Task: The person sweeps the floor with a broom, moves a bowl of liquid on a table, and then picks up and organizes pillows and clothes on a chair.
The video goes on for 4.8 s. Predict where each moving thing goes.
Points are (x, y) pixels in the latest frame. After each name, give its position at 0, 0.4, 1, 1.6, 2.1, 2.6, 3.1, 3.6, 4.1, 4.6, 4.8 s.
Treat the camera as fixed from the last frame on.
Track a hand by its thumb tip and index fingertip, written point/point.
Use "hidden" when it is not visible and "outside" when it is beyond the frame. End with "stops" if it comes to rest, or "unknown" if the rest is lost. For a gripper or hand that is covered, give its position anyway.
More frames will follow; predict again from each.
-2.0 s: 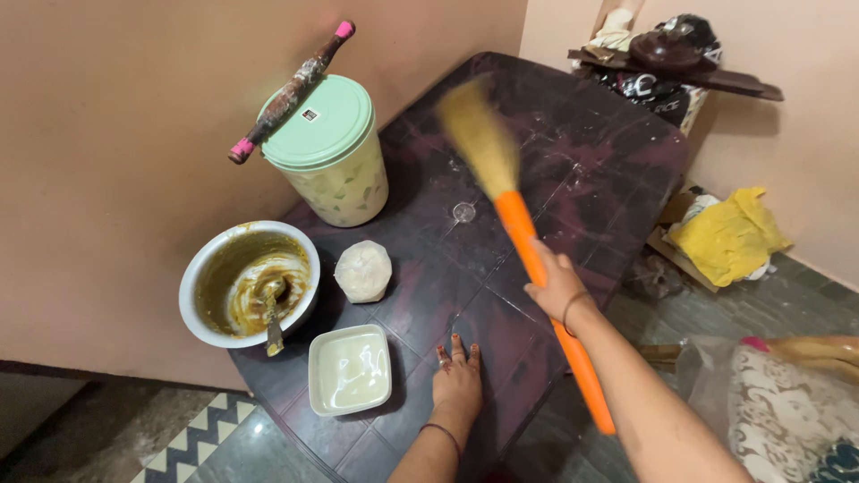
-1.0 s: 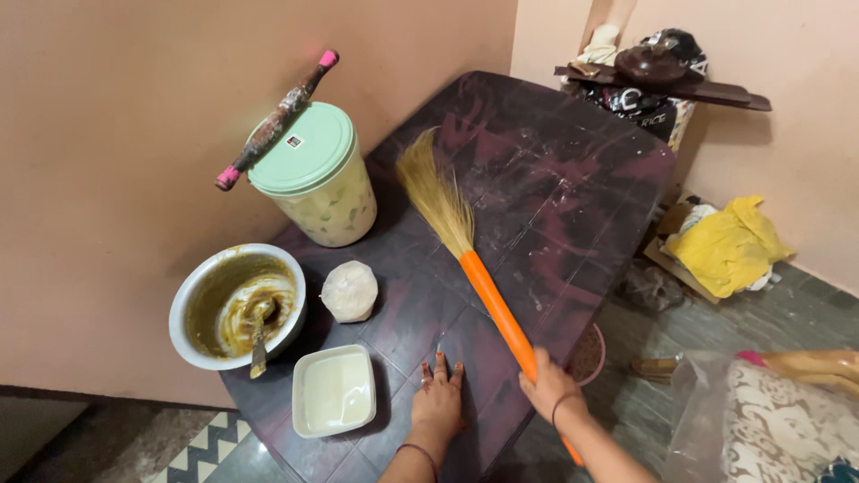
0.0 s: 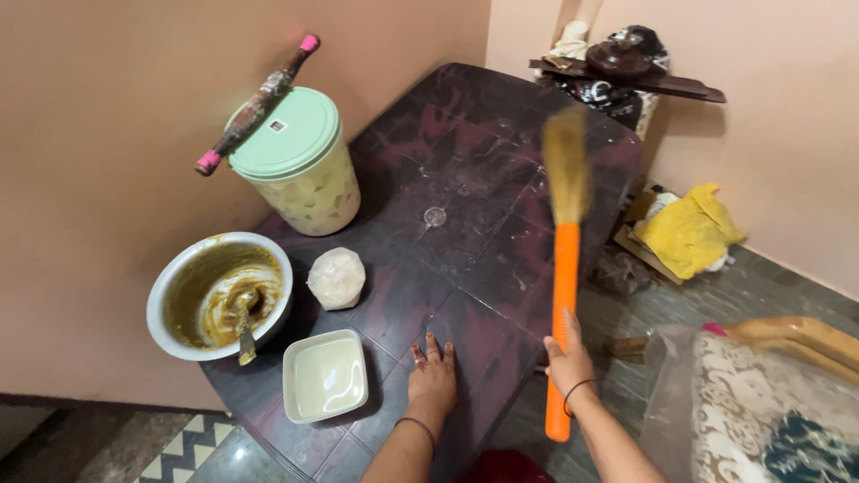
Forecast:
grass broom with orange handle: (568, 241) (626, 265) (812, 431) hidden hidden hidden hidden hidden hidden hidden hidden
left hand: (449, 399)/(447, 340) (457, 404)/(448, 340) outside outside unknown
right hand: (543, 339)/(562, 306) (584, 373)/(602, 345) outside outside unknown

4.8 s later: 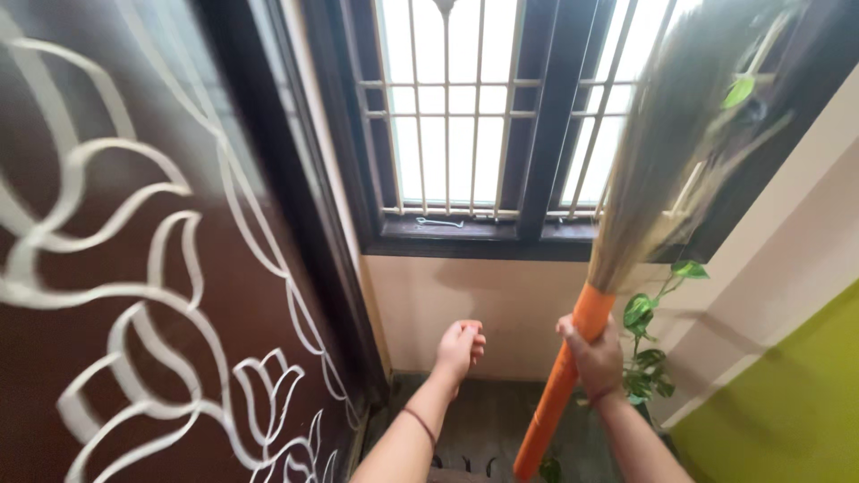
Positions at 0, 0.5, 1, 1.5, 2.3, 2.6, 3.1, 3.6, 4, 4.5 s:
grass broom with orange handle: (592, 307) (549, 177) (555, 172) (554, 173) (553, 175) (554, 175) (552, 175) (552, 177) (552, 177) (549, 147)
left hand: (475, 326)/(481, 329) (493, 243)/(500, 242) (501, 244)/(506, 240) (492, 245)/(497, 243) (497, 238)/(505, 239) (493, 232)/(499, 240) (486, 201)/(477, 196) (498, 186)/(464, 162) (483, 205)/(469, 181) (455, 243)/(453, 231)
right hand: (567, 325)/(577, 319) (535, 178)/(539, 177) (541, 171)/(542, 169) (539, 175)/(540, 173) (538, 175)/(539, 173) (539, 176)/(540, 173) (537, 177)/(538, 173) (538, 178)/(539, 175) (538, 178)/(538, 174) (533, 149)/(534, 147)

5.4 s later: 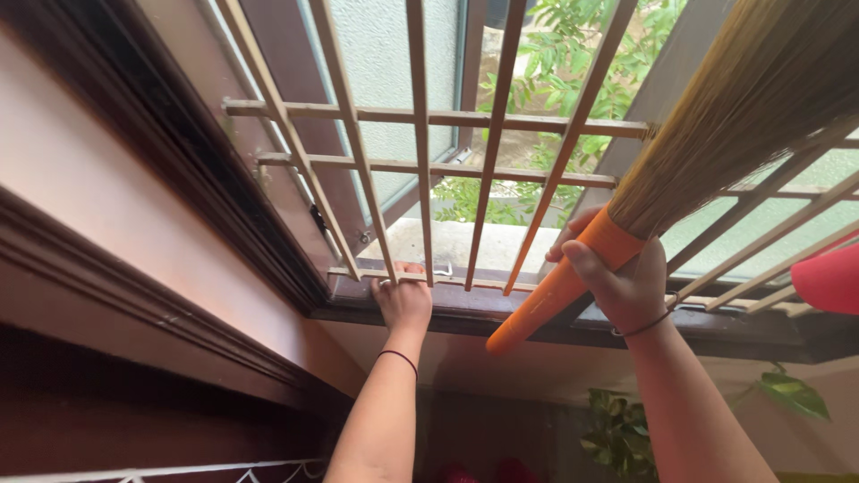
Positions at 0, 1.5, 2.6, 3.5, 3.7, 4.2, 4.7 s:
frosted glass window shutter: (396, 87) (396, 87) (396, 87) (396, 87) (396, 87) (323, 158) (302, 171)
metal window stay hook: (424, 272) (364, 244) (375, 242) (368, 242) stops
left hand: (422, 275)/(420, 275) (391, 271)/(367, 241) (391, 277)/(384, 246) (392, 271)/(383, 244) (391, 273)/(374, 231) (393, 261)/(371, 226) (393, 261)/(374, 229)

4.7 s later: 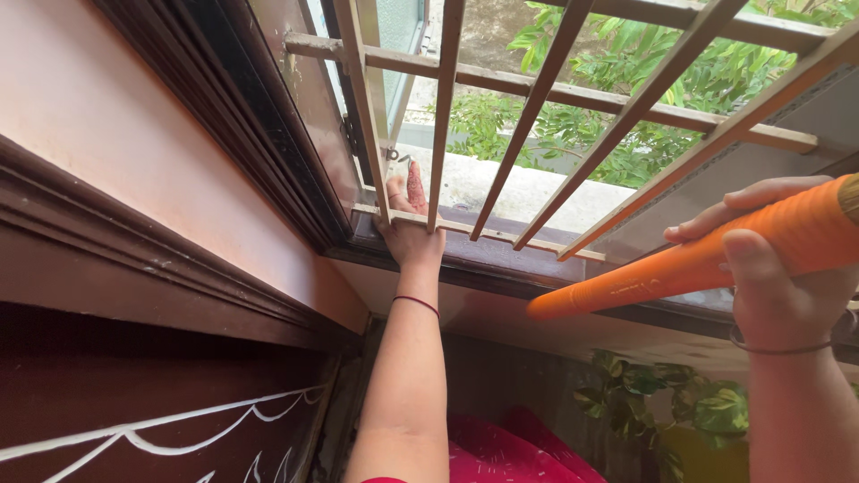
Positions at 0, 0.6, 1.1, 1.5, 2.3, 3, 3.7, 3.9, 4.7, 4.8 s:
grass broom with orange handle: (809, 225) (801, 231) (756, 243) (746, 244) (779, 237) (774, 241) (772, 245) (776, 246) (772, 251) (770, 254)
frosted glass window shutter: (399, 47) (399, 47) (399, 47) (399, 47) (399, 47) (399, 47) (399, 47) (399, 47) (423, 17) (421, 20)
metal window stay hook: (408, 174) (411, 177) (416, 168) (413, 177) (406, 195) hidden hidden (427, 162) hidden hidden
left hand: (428, 203)/(410, 161) (425, 192)/(421, 186) (436, 207)/(424, 166) (431, 211)/(438, 176) (435, 240)/(418, 207) (423, 154)/(420, 149) (424, 178)/(418, 170) (434, 173)/(412, 167) (395, 162)/(385, 153) (400, 163)/(396, 155)
right hand: (732, 231)/(747, 217) (728, 231)/(740, 215) (736, 238)/(740, 221) (738, 237)/(738, 221) (727, 233)/(736, 221) (717, 239)/(731, 207) (717, 251)/(726, 209) (720, 250)/(729, 211) (717, 254)/(728, 214) (714, 254)/(728, 215)

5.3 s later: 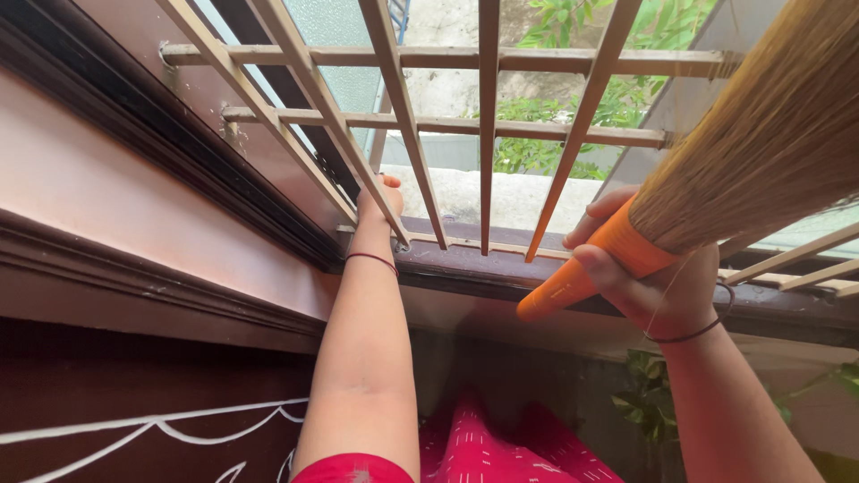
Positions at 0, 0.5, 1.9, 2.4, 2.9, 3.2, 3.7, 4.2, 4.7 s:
grass broom with orange handle: (631, 241) (629, 246) (639, 246) (638, 243) (641, 235) (661, 234) (664, 245) (661, 246) (659, 229)
frosted glass window shutter: (349, 70) (344, 49) (343, 44) outside stops
left hand: (392, 197)/(395, 188) (389, 200)/(389, 187) (396, 192)/(387, 190) (371, 252)/(376, 239) (411, 246)/(387, 223) (414, 224)/(379, 201) (395, 216)/(388, 217) (395, 217)/(393, 216) (400, 223)/(378, 212)
right hand: (584, 251)/(596, 212) (579, 259)/(592, 226) (585, 258)/(597, 224) (583, 256)/(597, 224) (582, 243)/(610, 223) (597, 244)/(618, 227) (642, 247)/(652, 224) (644, 250)/(653, 223) (603, 239)/(627, 222)

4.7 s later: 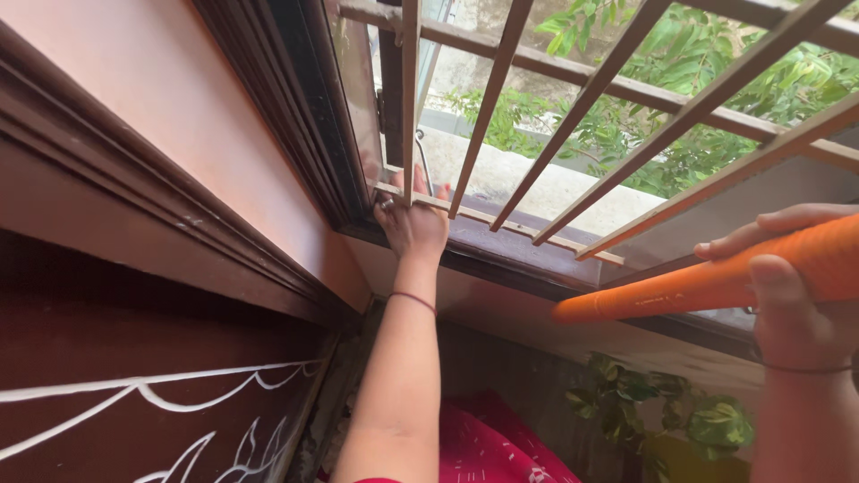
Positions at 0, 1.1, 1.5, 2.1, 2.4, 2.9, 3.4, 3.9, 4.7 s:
grass broom with orange handle: (832, 258) (820, 370) hidden hidden hidden hidden hidden hidden hidden
right hand: (762, 257)/(773, 242) outside unknown

